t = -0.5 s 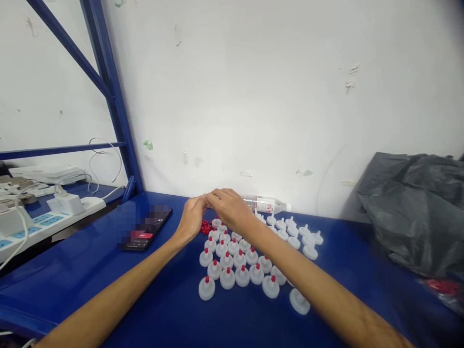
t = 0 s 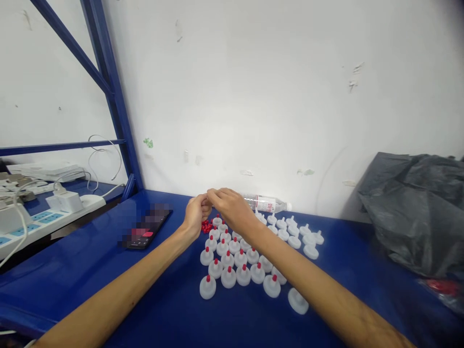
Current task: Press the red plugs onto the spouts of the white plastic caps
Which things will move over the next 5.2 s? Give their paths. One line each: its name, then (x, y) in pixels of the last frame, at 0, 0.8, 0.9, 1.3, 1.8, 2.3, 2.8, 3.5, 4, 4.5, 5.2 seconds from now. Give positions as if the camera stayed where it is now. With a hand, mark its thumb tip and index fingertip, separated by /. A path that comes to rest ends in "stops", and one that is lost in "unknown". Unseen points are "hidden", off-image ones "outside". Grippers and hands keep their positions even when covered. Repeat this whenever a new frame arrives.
white plastic spout cap: hidden (263, 175) (260, 173) (231, 210) (227, 218) hidden hidden hidden hidden hidden hidden
left hand: (209, 192)/(201, 205) (198, 189)/(192, 205) (204, 197)/(200, 206) (208, 209)/(212, 210) (207, 213)/(214, 213) (207, 213)/(212, 217) (218, 206)/(215, 214) (208, 209)/(211, 213) (212, 216)/(215, 219) (222, 216)/(222, 221) (228, 211)/(230, 215)
right hand: (219, 201)/(209, 204) (261, 177)/(252, 173) (260, 176)/(253, 166) (227, 205)/(225, 206) (226, 216)/(225, 215) (215, 215)/(225, 226) (221, 214)/(214, 206) (243, 205)/(240, 210) (247, 222)/(241, 224) (259, 230)/(248, 231) (247, 232)/(243, 211)

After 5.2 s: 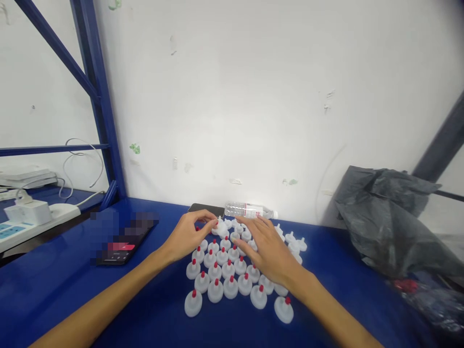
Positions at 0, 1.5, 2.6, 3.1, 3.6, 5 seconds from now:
white plastic spout cap: hidden (284, 258) (274, 247) (230, 236) (285, 211) (295, 252)
left hand: (217, 221)/(219, 225) (207, 227)/(211, 227) (216, 227)/(222, 224) (218, 237)/(224, 244) (197, 210)/(194, 226) (205, 217)/(211, 215)
right hand: (236, 243)/(232, 221) (283, 248)/(280, 255) (275, 246)/(273, 247) (225, 245)/(216, 224) (283, 215)/(280, 211) (299, 263)/(284, 246)

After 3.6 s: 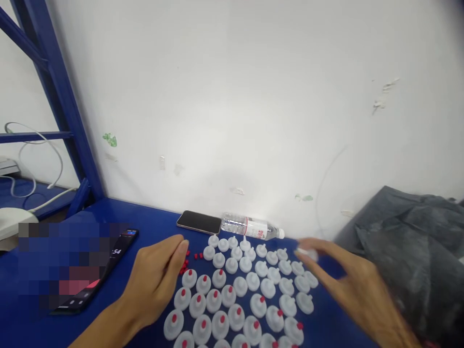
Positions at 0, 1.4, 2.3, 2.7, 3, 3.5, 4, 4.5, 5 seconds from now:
white plastic spout cap: (307, 255) (319, 324) hidden hidden hidden hidden hidden hidden hidden
white plastic spout cap: hidden hidden (292, 311) (304, 303) (308, 317) hidden hidden hidden hidden
white plastic spout cap: hidden hidden hidden hidden hidden hidden hidden (272, 340) (249, 335)
left hand: (184, 247)/(178, 271) (194, 255)/(203, 251) (230, 306)/(223, 330) (208, 255)/(207, 256) (206, 259)/(208, 260) (207, 261)/(210, 261) (208, 262)/(212, 262) (240, 326)/(247, 314) (237, 319)/(239, 347)
right hand: (303, 261)/(299, 252) (324, 341)/(304, 314) (305, 328)/(305, 332) (316, 309)/(295, 300) (308, 321)/(291, 303) (306, 328)/(292, 333) outside/(283, 329) outside/(266, 346) outside/(242, 347)

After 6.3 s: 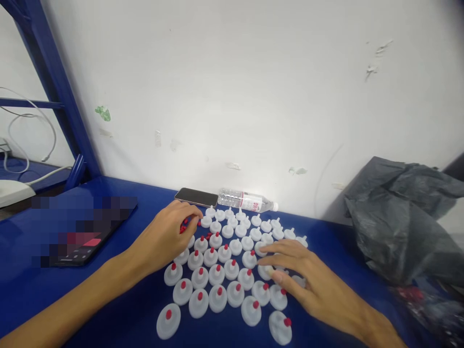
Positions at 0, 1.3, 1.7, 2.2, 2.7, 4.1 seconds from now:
left hand: (197, 217)/(202, 223) (195, 214)/(180, 243) (195, 222)/(199, 226) (196, 217)/(202, 221) (210, 232)/(203, 242) (209, 230)/(198, 249)
right hand: (270, 272)/(256, 263) (271, 236)/(256, 233) (256, 270)/(243, 262) (219, 261)/(208, 245) (218, 241)/(211, 247) (209, 254)/(204, 225)

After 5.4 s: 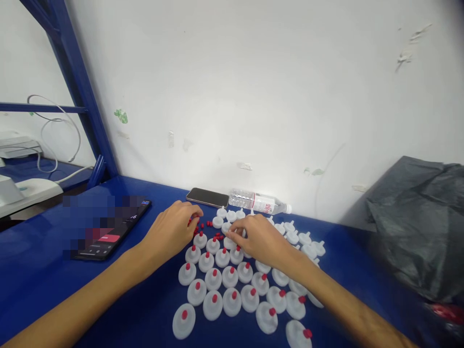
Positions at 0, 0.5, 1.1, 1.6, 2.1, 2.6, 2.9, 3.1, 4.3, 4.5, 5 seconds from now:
white plastic spout cap: hidden hidden (226, 227) (265, 200) (258, 218) (231, 229) (214, 229) (209, 229) (207, 233) (201, 237) hidden
left hand: (197, 216)/(201, 219) (207, 229)/(192, 239) (217, 221)/(209, 237) (203, 201)/(187, 219) (202, 231)/(204, 236) (198, 233)/(199, 241) (191, 233)/(193, 248) (192, 230)/(196, 239) (195, 243)/(193, 243) (190, 235)/(192, 240) (192, 218)/(194, 225)
right hand: (227, 232)/(229, 241) (233, 220)/(234, 231) (214, 236)/(214, 222) (260, 201)/(259, 195) (258, 213)/(259, 215) (236, 223)/(231, 228) (217, 221)/(214, 228) (213, 220)/(211, 228) (208, 227)/(206, 232) (202, 232)/(198, 238) (197, 238)/(197, 241)

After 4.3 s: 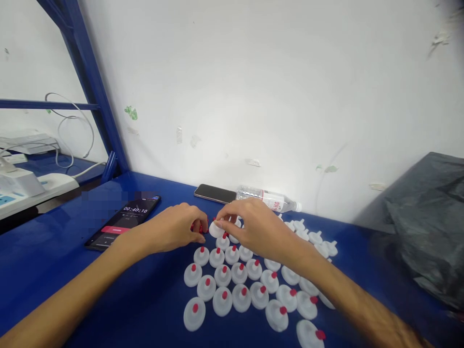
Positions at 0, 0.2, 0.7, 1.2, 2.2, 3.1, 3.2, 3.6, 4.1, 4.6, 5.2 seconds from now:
white plastic spout cap: hidden hidden hidden hidden (229, 216) (234, 234) (231, 237) (222, 241) (223, 240) (223, 240) hidden
left hand: (204, 238)/(202, 238) (200, 230)/(201, 235) (201, 213)/(203, 220) (213, 211)/(216, 216) (224, 211)/(216, 229) (213, 216)/(216, 218) (213, 216)/(215, 220) (212, 218)/(216, 221) (212, 223)/(214, 224) (223, 217)/(222, 220) (229, 222)/(220, 237)
right hand: (218, 223)/(215, 228) (212, 227)/(208, 234) (207, 233)/(207, 236) (225, 233)/(224, 235) (224, 229)/(219, 213) (226, 228)/(227, 235) (224, 231)/(225, 238) (217, 236)/(219, 242) (245, 243)/(244, 245) unknown

